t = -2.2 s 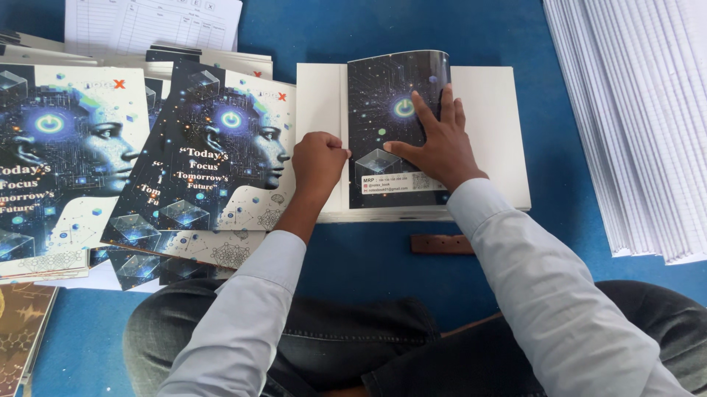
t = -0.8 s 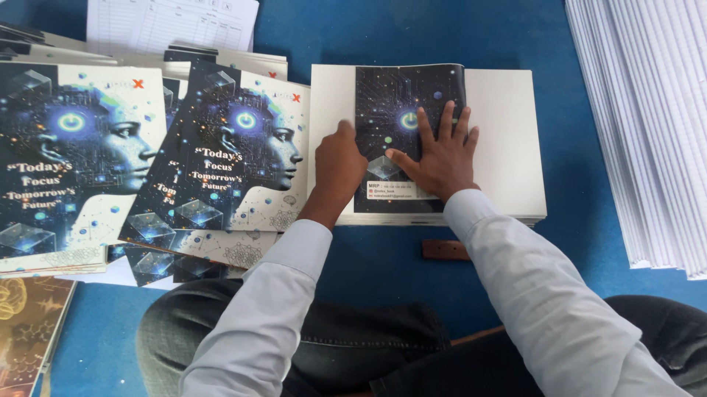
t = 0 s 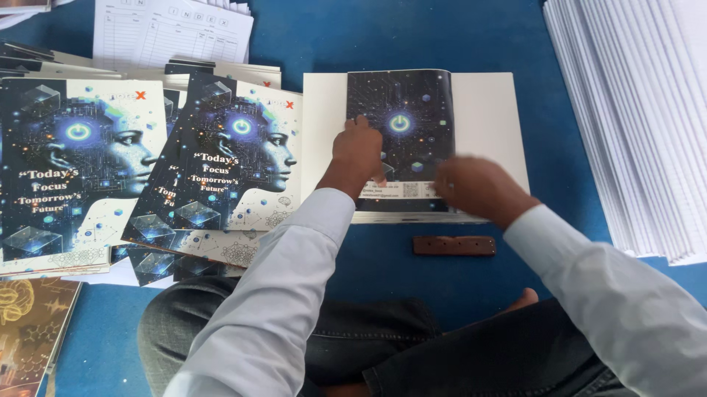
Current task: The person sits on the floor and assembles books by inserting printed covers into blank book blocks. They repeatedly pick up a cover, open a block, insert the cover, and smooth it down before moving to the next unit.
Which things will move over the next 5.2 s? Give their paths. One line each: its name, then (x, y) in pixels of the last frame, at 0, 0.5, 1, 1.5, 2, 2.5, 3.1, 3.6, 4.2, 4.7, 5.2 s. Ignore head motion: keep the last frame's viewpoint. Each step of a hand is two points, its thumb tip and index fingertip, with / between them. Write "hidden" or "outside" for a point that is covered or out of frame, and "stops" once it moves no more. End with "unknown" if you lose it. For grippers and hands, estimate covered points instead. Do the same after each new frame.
printed notebook cover: (400, 141) (396, 141) (395, 141) (396, 143) (401, 153) (398, 153) (391, 151) (392, 148) (399, 142) (377, 78) (249, 129)
brown wooden creasing block: (454, 245) (447, 246) (442, 194) (452, 160) (451, 86) (449, 102) (451, 214) (452, 252) stops
left hand: (380, 188)/(369, 156) (379, 184)/(381, 135) (376, 182)/(391, 130) (378, 185)/(391, 133) (378, 180)/(393, 137) (383, 181)/(390, 136) (376, 180)/(386, 141) (376, 185)/(389, 139) (438, 157)/(409, 142) (410, 131)/(384, 97) (197, 157)/(186, 109)
right hand: (436, 183)/(448, 188) (441, 246)/(441, 240) (444, 202)/(427, 176) (445, 171)/(444, 156) (446, 95)/(445, 89) (444, 106)/(423, 99) (450, 218)/(430, 211) (442, 218)/(448, 214) (464, 156)/(448, 173) (497, 133)/(440, 154) (482, 171)/(516, 167)

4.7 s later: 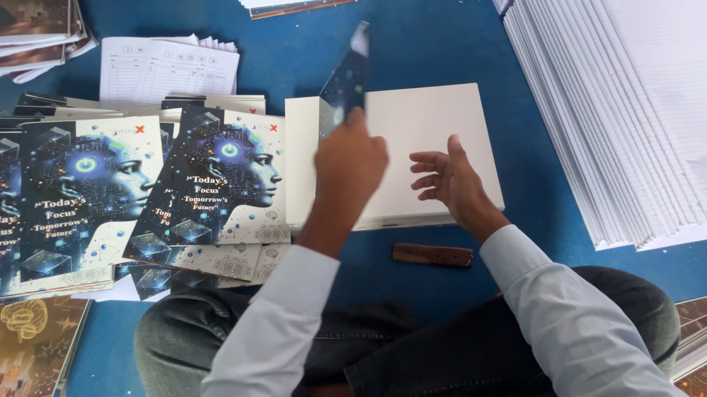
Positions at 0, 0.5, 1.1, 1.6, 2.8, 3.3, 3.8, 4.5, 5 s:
printed notebook cover: (346, 94) (230, 148) (223, 171) stops
printed notebook cover: (395, 154) (395, 154) (387, 154) (389, 154) (406, 152) (392, 146) (387, 141) (376, 146) (370, 146)
left hand: (375, 140)/(350, 111) (180, 176)/(168, 134) (168, 202)/(160, 173) (284, 191)/(278, 181) (314, 177)/(315, 170) (330, 168)/(318, 147) (329, 171)/(321, 150) (322, 167)/(324, 162) (329, 167)/(326, 162)
right hand: (457, 137)/(411, 160) (458, 174)/(492, 169) (462, 170)/(492, 172) (463, 171)/(492, 174) (511, 158)/(517, 151) (454, 135)/(463, 119) (398, 159)/(397, 126) (368, 169)/(388, 121) (361, 169)/(380, 123)

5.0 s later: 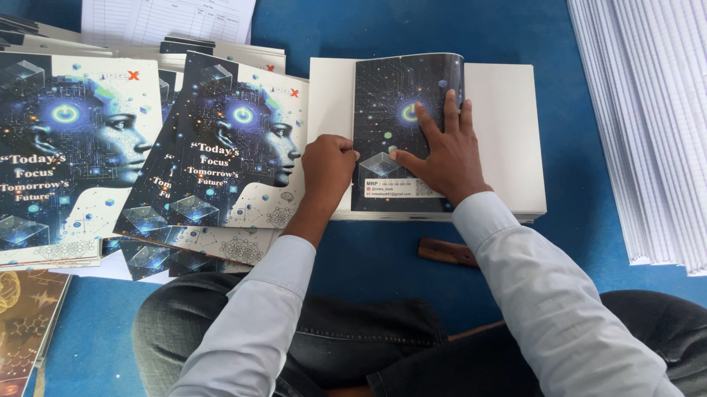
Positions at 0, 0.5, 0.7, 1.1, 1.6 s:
left hand: (356, 152)/(352, 145) (355, 152)/(353, 151) (351, 152)/(351, 145) (357, 155)/(363, 136) (394, 181)/(384, 157)
right hand: (392, 157)/(418, 107) (389, 160)/(415, 113) (388, 159)/(414, 114) (389, 158)/(417, 114) (421, 137)/(431, 125)

